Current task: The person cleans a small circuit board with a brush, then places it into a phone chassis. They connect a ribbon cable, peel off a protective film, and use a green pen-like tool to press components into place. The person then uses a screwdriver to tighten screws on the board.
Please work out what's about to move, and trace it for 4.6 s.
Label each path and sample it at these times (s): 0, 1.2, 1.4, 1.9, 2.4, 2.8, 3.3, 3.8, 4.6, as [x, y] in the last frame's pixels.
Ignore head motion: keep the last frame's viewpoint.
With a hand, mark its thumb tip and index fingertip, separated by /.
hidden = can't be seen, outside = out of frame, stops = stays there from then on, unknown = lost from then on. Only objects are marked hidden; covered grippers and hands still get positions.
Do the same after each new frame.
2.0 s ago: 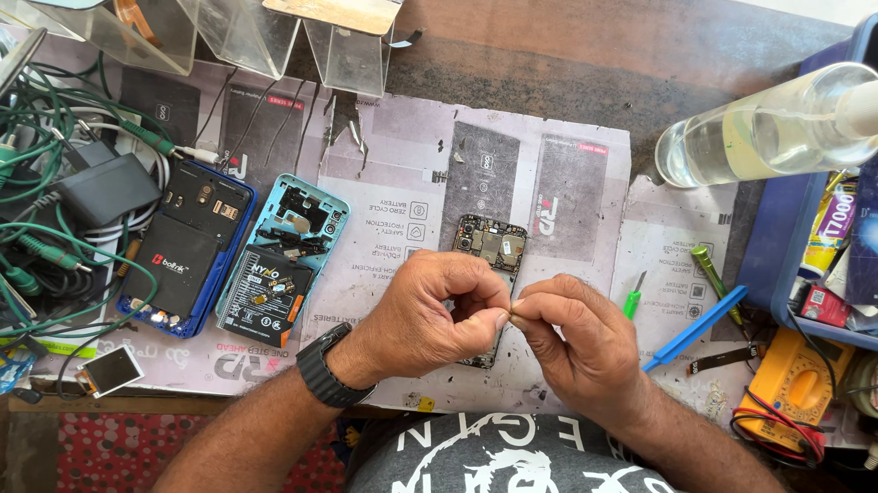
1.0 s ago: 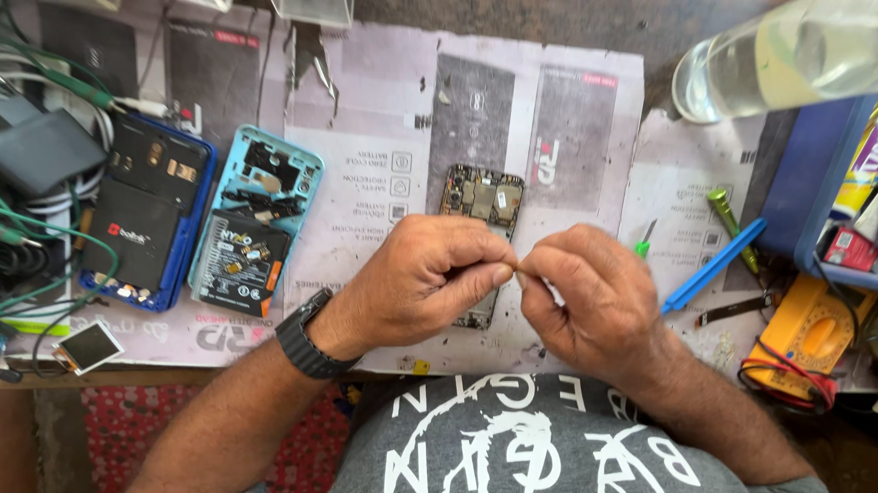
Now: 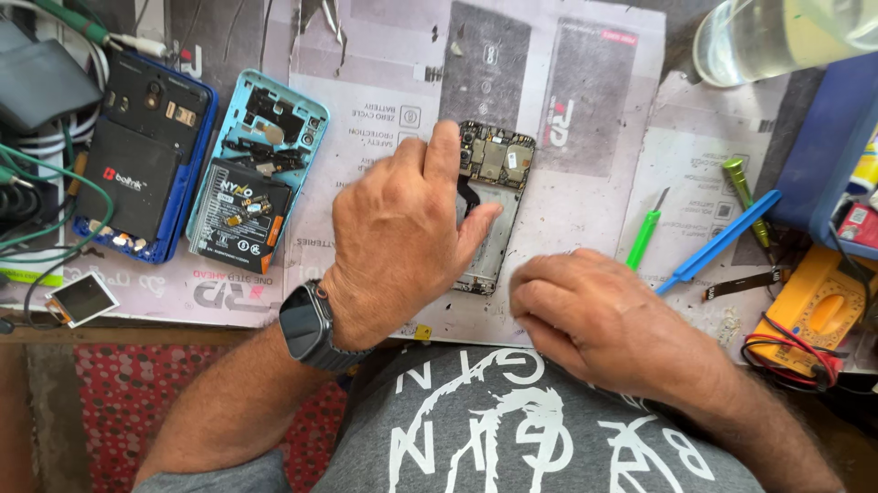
open phone chassis with circuit board: [487, 210] [509, 199] [511, 200] [539, 204] [523, 214] [518, 217] [522, 212] [508, 182] [504, 180]
left hand: [495, 216]/[446, 130] [514, 235]/[476, 104] [519, 240]/[484, 103] [549, 207]/[559, 141] [527, 210]/[554, 176] [529, 190]/[544, 171] [535, 178]/[544, 162] [513, 142]/[516, 135] [507, 139]/[512, 131]
right hand: [530, 324]/[528, 304] [552, 179]/[565, 145] [557, 172]/[564, 155] [620, 158]/[625, 124] [597, 162]/[587, 132] [592, 170]/[586, 135] [596, 167]/[590, 123] [578, 192]/[573, 136] [581, 192]/[574, 138]

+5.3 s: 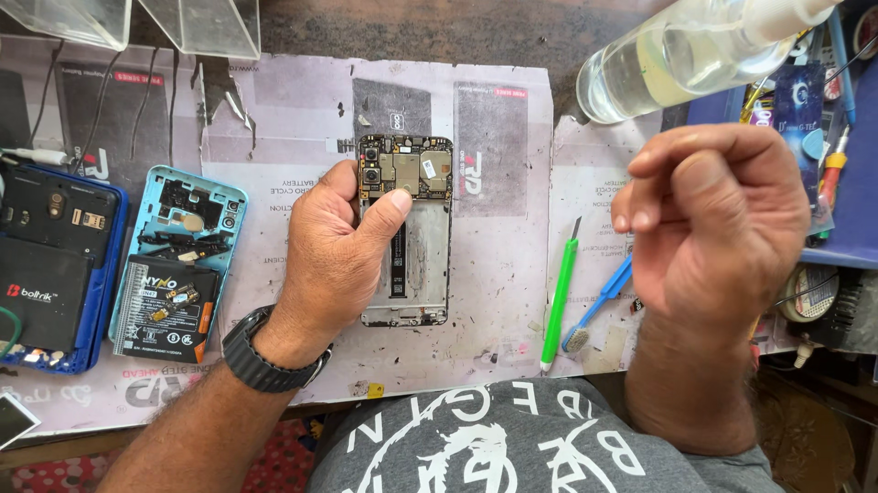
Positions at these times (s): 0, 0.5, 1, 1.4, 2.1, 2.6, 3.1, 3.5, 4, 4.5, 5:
open phone chassis with circuit board: [406, 230] [408, 232] [402, 230] [400, 230] [400, 240] [405, 242] [409, 243] [433, 265] [426, 271] [414, 249] [390, 230]
left hand: [405, 195]/[410, 184] [408, 199]/[408, 194] [403, 197]/[404, 192] [399, 193]/[404, 181] [401, 202]/[409, 190] [409, 209]/[411, 199] [414, 210]/[414, 202] [437, 243]/[436, 236] [432, 223]/[443, 230] [410, 214]/[424, 204] [390, 194]/[369, 171]
right hand: [708, 156]/[685, 161] [529, 281]/[541, 263] [533, 245]/[538, 232] [534, 264]/[559, 255] [483, 259]/[465, 215] [482, 245]/[462, 197] [494, 224]/[502, 178] [483, 225]/[468, 214] [479, 231]/[466, 224] [525, 193]/[523, 170] [531, 267]/[546, 242]

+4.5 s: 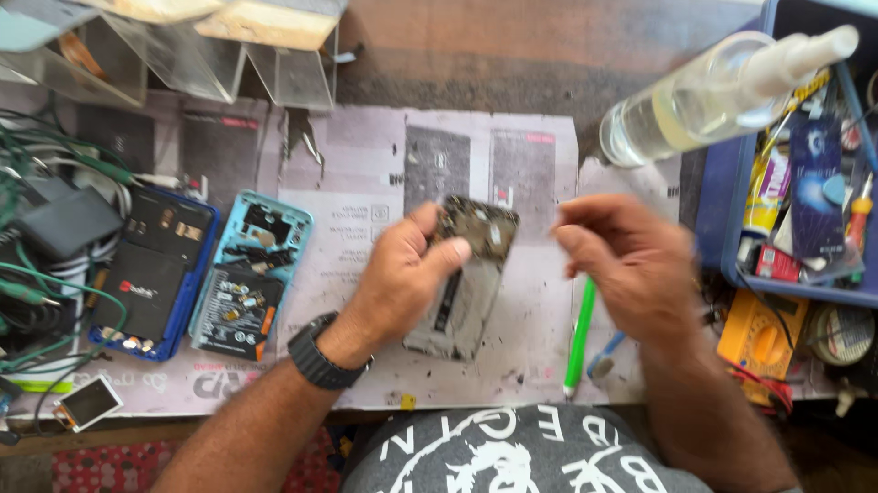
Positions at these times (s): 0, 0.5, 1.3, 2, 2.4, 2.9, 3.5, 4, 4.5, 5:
open phone chassis with circuit board: [461, 278] [440, 258] [439, 244] [441, 242] [445, 259] [460, 278] [467, 285] stops
left hand: [458, 248]/[471, 240] [442, 230]/[425, 210] [422, 214]/[415, 191] [421, 210]/[410, 191] [442, 233]/[426, 202] [462, 258]/[421, 190] [363, 224]/[354, 181] [279, 280]/[274, 280] [319, 292]/[323, 281] [369, 275]/[360, 255]
right hand: [562, 233]/[560, 213] [567, 303]/[582, 281] [488, 333]/[479, 279] [495, 336]/[482, 282] [549, 314]/[554, 264] [541, 305]/[550, 249] [506, 304]/[509, 290] [486, 322]/[485, 295] [602, 300]/[608, 274] [694, 289]/[706, 261]

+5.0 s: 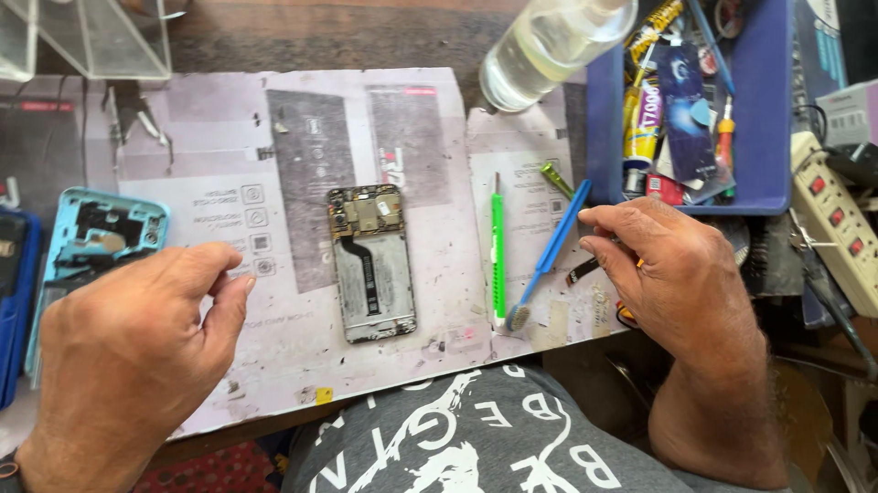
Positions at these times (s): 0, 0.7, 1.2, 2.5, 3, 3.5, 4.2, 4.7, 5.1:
yellow-green precision screwdriver: [565, 189] [490, 201] [418, 213] [337, 271] [404, 248] [405, 267] [421, 288] [420, 283] [418, 277]
left hand: [244, 284]/[230, 263] [246, 269]/[229, 260] [131, 251]/[81, 198] [196, 325]/[188, 306] [292, 317]/[283, 300] [306, 293]/[287, 290] [319, 288]/[290, 293] [324, 286]/[296, 291] [335, 285]/[308, 281]
right hand: [584, 242]/[590, 214] [549, 182]/[552, 175] [457, 209]/[471, 183] [376, 258]/[386, 236] [460, 231]/[459, 209] [437, 268]/[468, 224] [443, 291]/[481, 244] [442, 291]/[472, 242] [441, 284]/[470, 234]

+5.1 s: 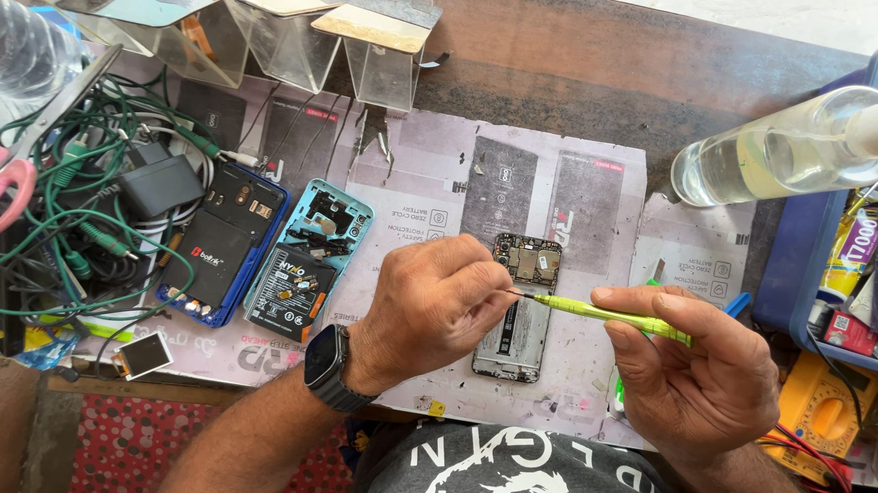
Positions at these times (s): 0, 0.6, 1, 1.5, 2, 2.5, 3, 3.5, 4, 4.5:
yellow-green precision screwdriver: [604, 315] [640, 278] [632, 270] [591, 250] [587, 250] [581, 249] [555, 245] stops
left hand: [514, 296]/[500, 286] [510, 315]/[521, 261] [520, 328]/[531, 259] [516, 334]/[529, 253] [517, 336]/[529, 254] [517, 336]/[529, 254] [518, 341]/[530, 258] stops
right hand: [623, 328]/[674, 293] [654, 290]/[708, 261] [640, 284]/[691, 248] [590, 261]/[627, 227] [587, 259]/[624, 228] [577, 259]/[607, 225] [567, 256]/[578, 224] [564, 254]/[571, 227] [560, 261]/[562, 239] [565, 251]/[564, 225]

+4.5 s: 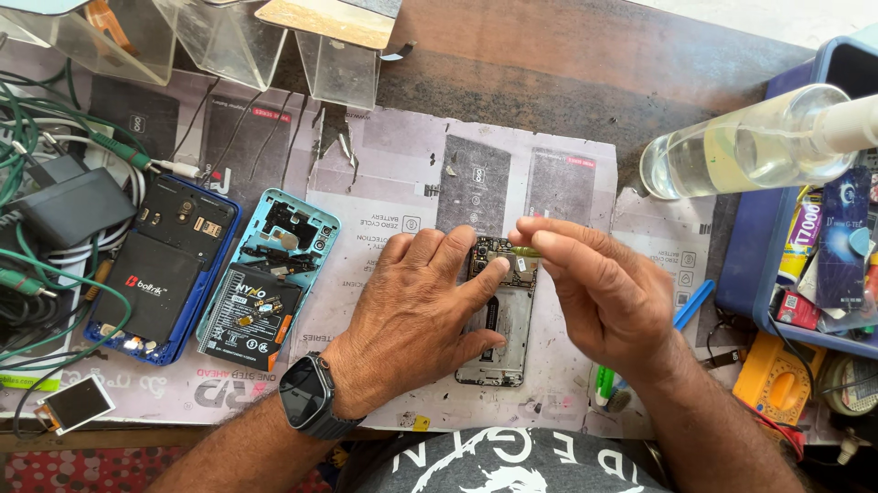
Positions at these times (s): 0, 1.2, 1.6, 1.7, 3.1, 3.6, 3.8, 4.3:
right hand: [542, 261]/[541, 237] [528, 265]/[537, 239] [534, 264]/[542, 234] [538, 266]/[546, 232] [540, 257]/[543, 230] [536, 255]/[543, 224] [536, 252]/[541, 215] [528, 254]/[533, 223]

